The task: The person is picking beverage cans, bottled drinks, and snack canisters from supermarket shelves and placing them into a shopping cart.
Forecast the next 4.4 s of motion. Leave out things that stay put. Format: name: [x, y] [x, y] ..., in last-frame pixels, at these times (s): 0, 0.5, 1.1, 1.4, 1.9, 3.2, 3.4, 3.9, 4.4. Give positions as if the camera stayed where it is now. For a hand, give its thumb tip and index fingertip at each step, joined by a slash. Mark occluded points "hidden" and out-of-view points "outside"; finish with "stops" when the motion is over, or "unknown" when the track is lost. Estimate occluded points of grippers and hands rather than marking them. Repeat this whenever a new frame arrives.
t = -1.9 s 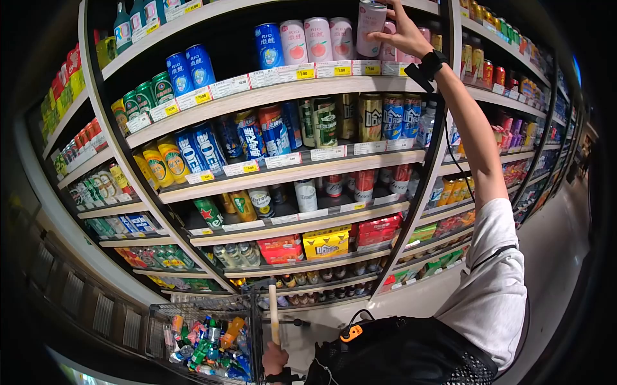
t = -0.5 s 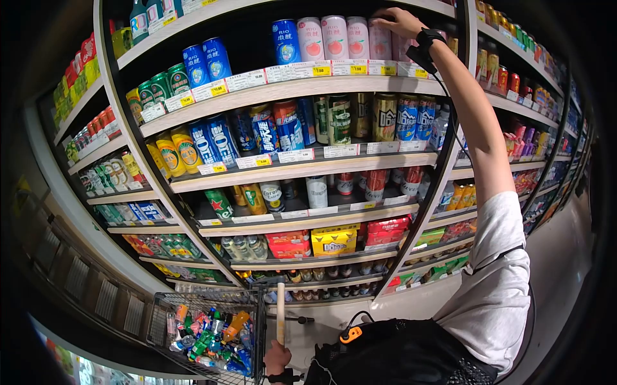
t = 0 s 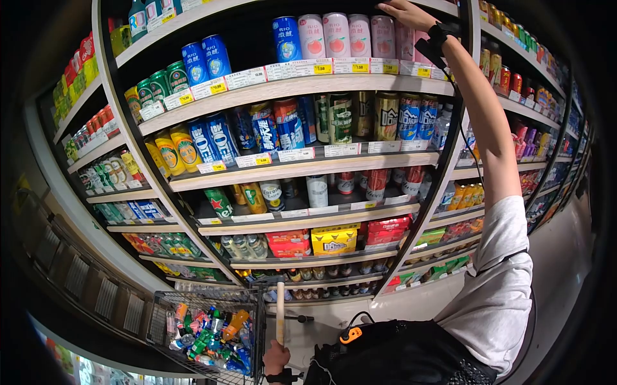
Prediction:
wire shopping cart with drinks: [214, 333] [214, 332] [214, 332] [216, 334] [217, 337] [232, 340] [234, 343] [235, 343] [235, 322]
left hand: [286, 349]/[277, 348] [286, 350]/[276, 349] [286, 351]/[277, 349] [286, 351]/[277, 348] [287, 350]/[278, 348] [299, 347]/[292, 343] [303, 349]/[296, 344] [322, 353]/[308, 343] [243, 339]/[232, 335]
right hand: [379, 10]/[383, 15] [355, 16]/[360, 17] [349, 8]/[356, 13] [293, 2]/[303, 6] [306, 18]/[304, 20] outside outside outside [379, 272]/[370, 262]

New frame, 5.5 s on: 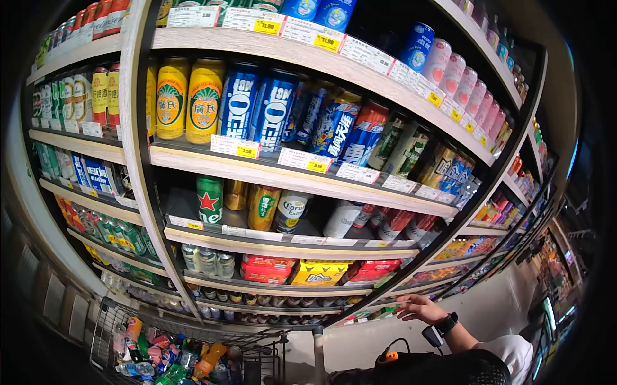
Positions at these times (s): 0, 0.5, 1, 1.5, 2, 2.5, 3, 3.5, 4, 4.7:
wire shopping cart with drinks: hidden hidden [194, 370] outside stops
blue RIO can: hidden hidden hidden hidden outside [479, 148] [552, 112] [514, 15] [427, 18] [392, 17]

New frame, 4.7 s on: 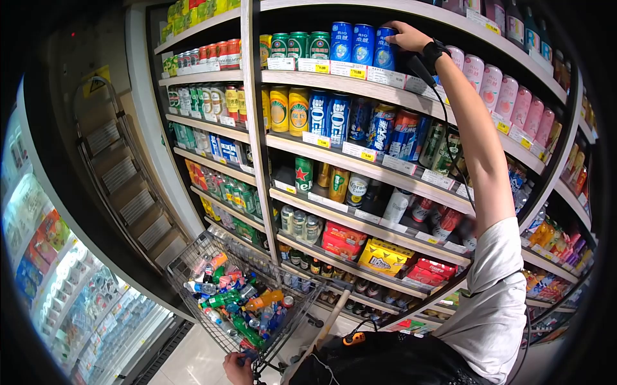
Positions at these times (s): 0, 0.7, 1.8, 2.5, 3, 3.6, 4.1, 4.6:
blue RIO can: [385, 49] [382, 48] [396, 55] stops
blue RIO can: [245, 359] [248, 352] [271, 330] [309, 292] [310, 287] [418, 51] [412, 55] [409, 54]
left hand: [247, 359]/[242, 358] [251, 356]/[246, 353] [273, 332]/[240, 315] [334, 328]/[311, 304] [325, 311]/[298, 294] [293, 321]/[273, 303] [294, 332]/[282, 316] [298, 335]/[289, 320]
right hand: [383, 38]/[379, 27] [377, 30]/[380, 21] [290, 326]/[267, 296] [312, 289]/[288, 257] [324, 277]/[313, 254] [415, 31]/[418, 14] [405, 40]/[407, 26] [404, 36]/[402, 27]

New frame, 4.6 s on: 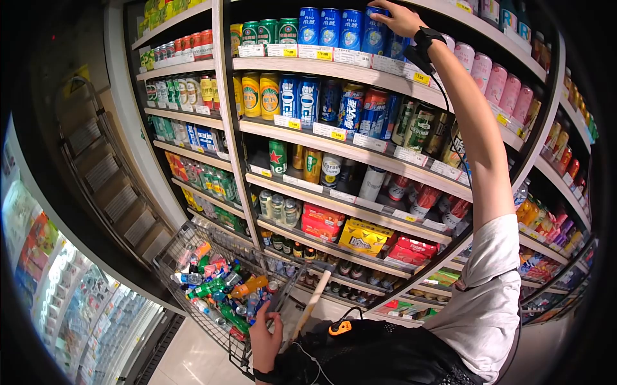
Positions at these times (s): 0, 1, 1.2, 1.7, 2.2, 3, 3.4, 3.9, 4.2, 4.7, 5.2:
wire shopping cart with drinks: [229, 285] [229, 285] [229, 285] [235, 272] [241, 286] [251, 307] [288, 314] [336, 329] [361, 340] [390, 366] [421, 356]
left hand: [278, 318]/[267, 303] [278, 316]/[269, 301] [277, 317]/[268, 303] [256, 341]/[249, 333] unknown
right hand: [373, 16]/[372, 7] [373, 21]/[375, 12] [382, 8]/[382, 3] [375, 123]/[369, 116] unknown

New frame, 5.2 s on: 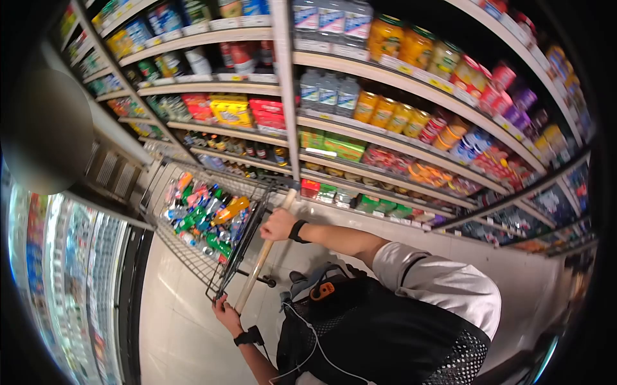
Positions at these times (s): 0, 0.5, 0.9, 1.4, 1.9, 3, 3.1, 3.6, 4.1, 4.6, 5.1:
wire shopping cart with drinks: [214, 218] [250, 231] [284, 245] [331, 280] [357, 270] [382, 273] stops
red porridge can with yellow lid: [184, 181] [184, 181] [184, 181] [184, 181] [184, 181] [332, 241] [336, 243] [406, 265] [461, 241] [488, 210] [511, 166]
left hand: [226, 304]/[227, 297] [258, 329]/[238, 322] [293, 342]/[276, 341] [338, 337]/[319, 338] [331, 307]/[317, 313] [373, 314]/[369, 318] [375, 315]/[371, 319] [375, 308]/[366, 317] [471, 250]/[456, 239] [494, 218]/[482, 207] [486, 231]/[479, 220]
right hand: [263, 232]/[272, 232] [303, 255]/[312, 253] [353, 272]/[356, 267] [411, 283]/[408, 279] [457, 270]/[452, 270] [341, 243]/[333, 237] [344, 246]/[337, 237] [412, 261]/[407, 263] [471, 231]/[469, 212] [495, 203]/[487, 193] [514, 171]/[514, 160]

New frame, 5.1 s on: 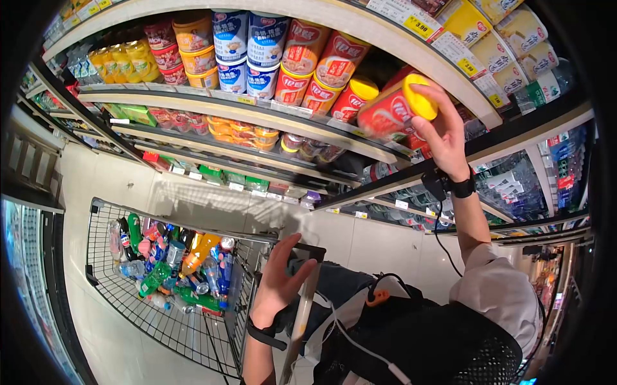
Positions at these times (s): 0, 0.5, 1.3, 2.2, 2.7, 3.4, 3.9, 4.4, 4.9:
wire shopping cart with drinks: [188, 279] [188, 279] hidden [175, 274] [170, 275] [170, 288] [185, 279] [194, 260] [195, 262]
red porridge can with yellow lid: [395, 108] [378, 101] [372, 73] [383, 77] stops
right hand: [411, 124]/[411, 93] [398, 127]/[407, 87] [392, 76]/[401, 74] [428, 128]/[427, 111] [403, 155]/[401, 140] [417, 259]/[415, 252] [430, 265]/[426, 254] [350, 276]/[341, 258] [300, 253]/[297, 231]

